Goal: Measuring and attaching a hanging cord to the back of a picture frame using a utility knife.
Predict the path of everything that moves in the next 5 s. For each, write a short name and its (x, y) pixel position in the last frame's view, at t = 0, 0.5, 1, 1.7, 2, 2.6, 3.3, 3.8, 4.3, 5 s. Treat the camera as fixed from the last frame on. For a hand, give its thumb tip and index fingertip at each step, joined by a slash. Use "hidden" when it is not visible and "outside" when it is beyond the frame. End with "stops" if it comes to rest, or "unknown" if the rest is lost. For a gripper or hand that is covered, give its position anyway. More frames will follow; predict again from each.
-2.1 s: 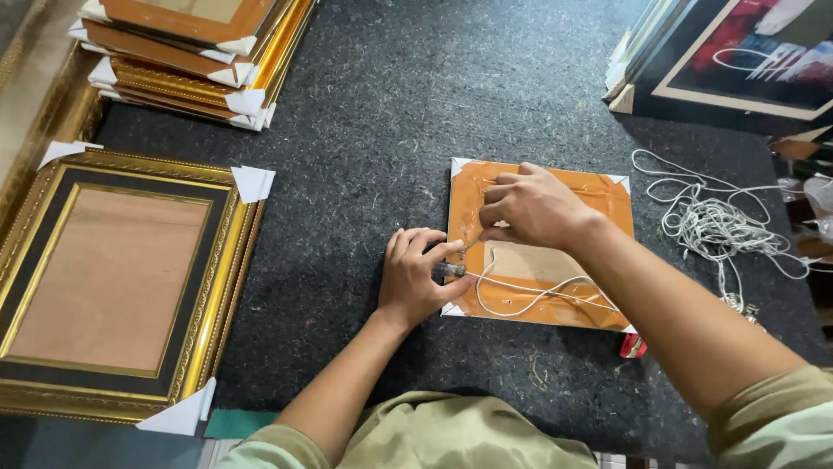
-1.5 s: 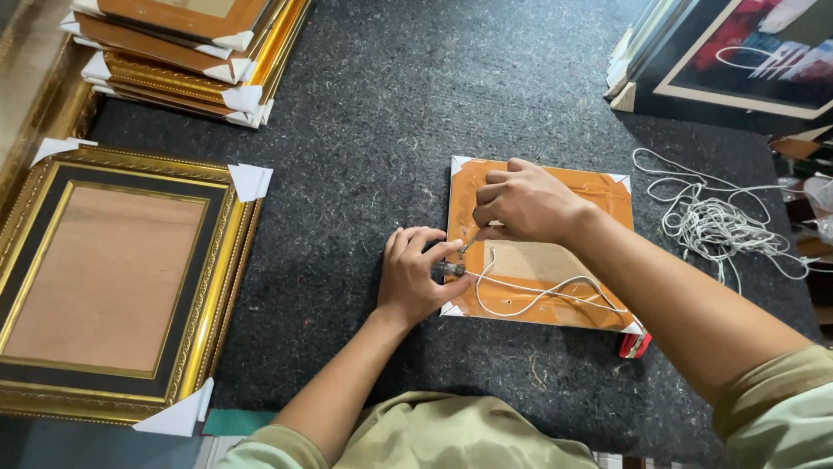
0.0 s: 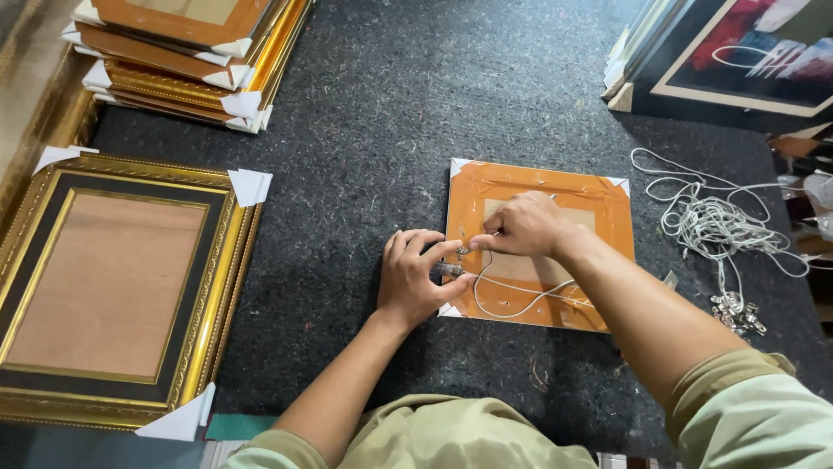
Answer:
short white hanging cord: (531, 296) (531, 296) (531, 296) (531, 296) (531, 296) (531, 296) (531, 296) (531, 296) (531, 296) (505, 290)
metal screwdriver shaft with red sleeve: (496, 233) (478, 249) (515, 238) (517, 242) (520, 239) (520, 238) (520, 236) (521, 237) (522, 235) (595, 272)
clear plastic screwdriver handle: (439, 268) (442, 267) (444, 266) (431, 266) hidden hidden (406, 274) stops
left hand: (467, 279)/(459, 248) (465, 278)/(458, 248) (467, 279)/(459, 250) (468, 269)/(449, 257) (468, 260)/(457, 246) (469, 253)/(460, 255) (459, 251)/(458, 246) (462, 256)/(461, 251) (469, 271)/(463, 243) (426, 282)/(434, 260)
right hand: (474, 242)/(510, 238) (485, 249)/(502, 245) (481, 250)/(499, 241) (497, 242)/(518, 247) (504, 238)/(524, 248) (506, 238)/(525, 247) (506, 237)/(526, 248) (504, 237)/(525, 248) (508, 237)/(520, 238) (525, 242)/(533, 252)

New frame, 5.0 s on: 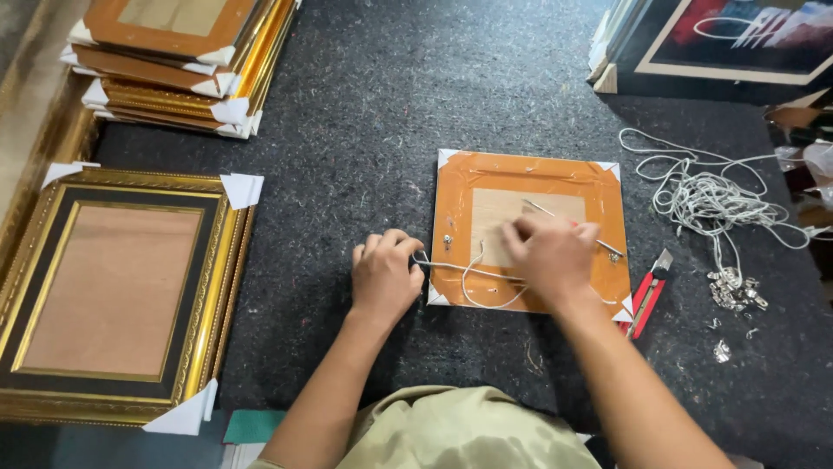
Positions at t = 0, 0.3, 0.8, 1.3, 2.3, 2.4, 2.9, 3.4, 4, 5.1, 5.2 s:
short white hanging cord: (482, 272) (475, 272) (544, 284) (653, 320) (555, 317) (548, 316) (510, 302) (534, 293) (540, 291) stops
left hand: (412, 272)/(419, 250) (424, 266)/(426, 261) (516, 283)/(506, 277) (630, 303)/(636, 301) (552, 293)/(546, 286) (536, 288)/(529, 282) (449, 246)/(455, 232) (445, 244)/(452, 233) stops
right hand: (505, 227)/(514, 236) (480, 253)/(492, 250) (540, 266)/(535, 255) (634, 295)/(631, 301) (546, 306)/(546, 282) (534, 302)/(529, 279) (476, 240)/(472, 232) (468, 252)/(468, 235) (467, 249)/(465, 233) stops

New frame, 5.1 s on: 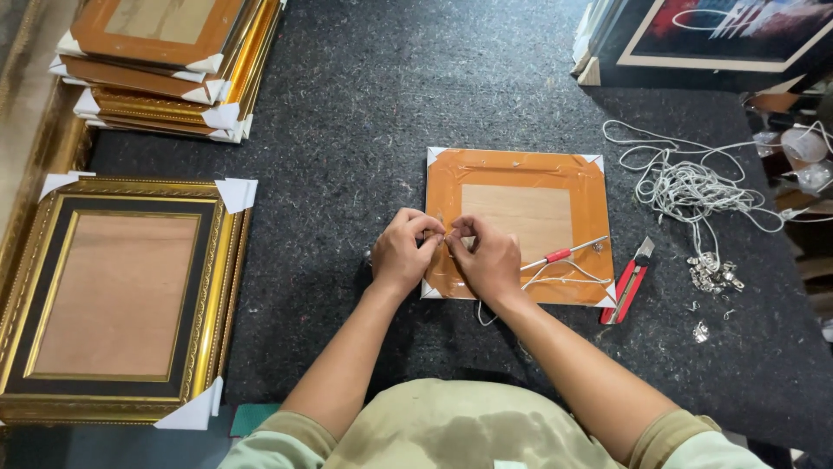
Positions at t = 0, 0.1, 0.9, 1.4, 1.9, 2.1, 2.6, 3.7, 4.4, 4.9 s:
short white hanging cord: (526, 284) (526, 283) (525, 284) (525, 284) (526, 283) (526, 284) (480, 294) (469, 283) (467, 288) (470, 290)
left hand: (439, 239)/(441, 235) (439, 238)/(441, 235) (440, 239)/(440, 237) (436, 238)/(432, 235) (442, 239)/(438, 238) (438, 232)/(430, 234) (425, 228)/(420, 225) (440, 241)/(431, 239) (444, 239)/(438, 235) (432, 245)/(425, 242)
right hand: (452, 241)/(455, 228) (451, 241)/(456, 228) (449, 243)/(451, 229) (451, 243)/(450, 228) (451, 243)/(450, 229) (450, 243)/(449, 229) (458, 265)/(454, 255) (462, 230)/(459, 220) (459, 233)/(456, 223) (453, 239)/(450, 232)

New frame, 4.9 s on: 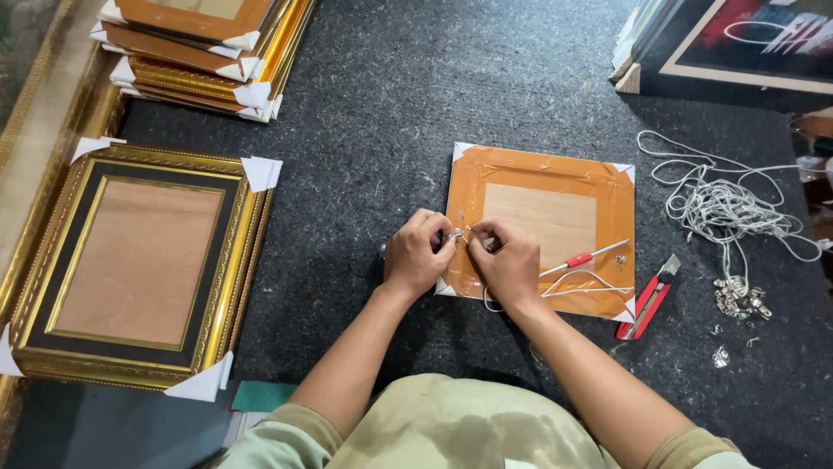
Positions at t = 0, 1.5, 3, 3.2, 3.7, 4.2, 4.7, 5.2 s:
left hand: (452, 242)/(446, 238) (448, 238)/(447, 235) (458, 230)/(459, 231) (452, 229)/(453, 226) (460, 231)/(458, 230) (460, 232)/(459, 225) (459, 231)/(457, 232) (456, 231)/(459, 222)

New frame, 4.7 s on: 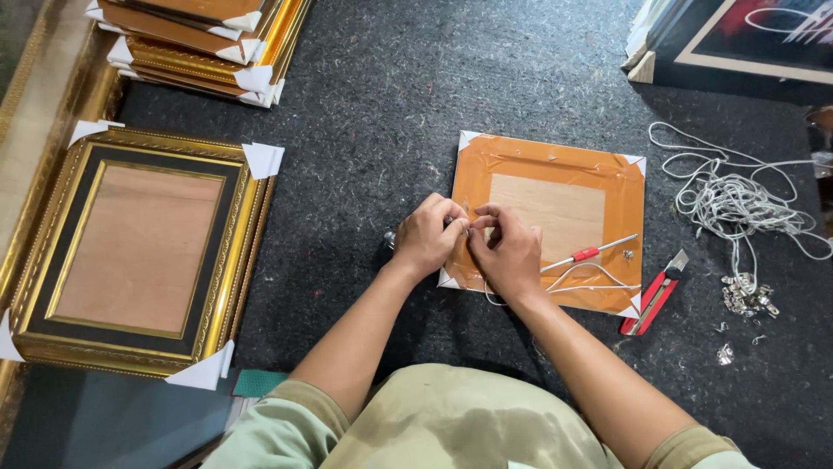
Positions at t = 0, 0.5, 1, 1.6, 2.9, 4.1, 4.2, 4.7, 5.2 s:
short white hanging cord: (487, 289) (487, 289) (553, 284) (478, 249) (516, 250) (558, 253) (576, 250) (629, 274) (625, 302)
left hand: (465, 222)/(462, 223) (462, 223)/(465, 213) (450, 201)/(452, 205) (460, 222)/(462, 205) (490, 287)/(471, 279) (502, 290)/(479, 219) (506, 283)/(488, 205) (511, 271)/(489, 195) (506, 270)/(483, 196)
right hand: (473, 234)/(477, 215) (474, 232)/(479, 216) (472, 232)/(477, 215) (491, 230)/(486, 211) (543, 267)/(539, 273) (620, 264)/(593, 273) (662, 262)/(633, 282) outside (815, 360)/(782, 386)

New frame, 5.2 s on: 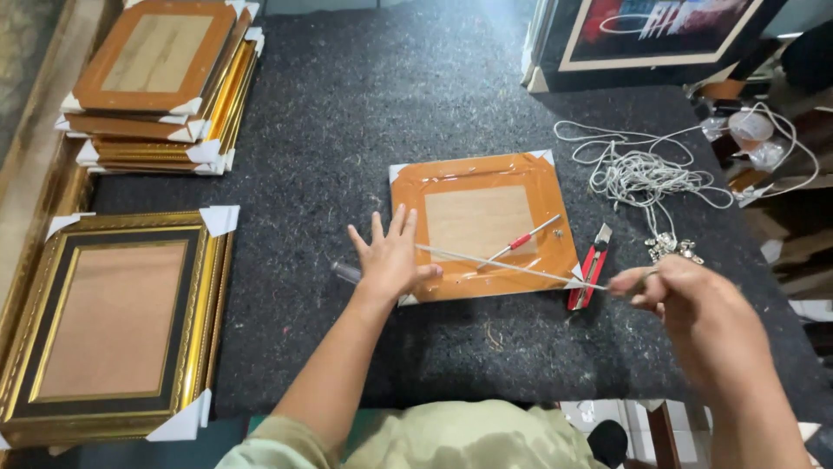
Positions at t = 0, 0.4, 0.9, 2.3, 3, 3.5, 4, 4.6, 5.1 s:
short white hanging cord: (521, 270) (475, 266) (501, 239) (494, 262) (504, 256) (496, 260) stops
left hand: (442, 271)/(410, 211) (550, 265)/(547, 279) (515, 240)/(509, 235) (557, 229)/(566, 219) (564, 231)/(570, 228) (562, 233)/(570, 230) (552, 220)/(554, 217) (562, 234)/(564, 231) (555, 235)/(555, 232)
right hand: (665, 279)/(650, 309) (624, 229)/(584, 250) (533, 253)/(532, 243) (573, 234)/(577, 233) (579, 233)/(580, 214) (579, 223)/(583, 239) (571, 236)/(572, 232) (573, 228)/(575, 234) (601, 217)/(588, 207)

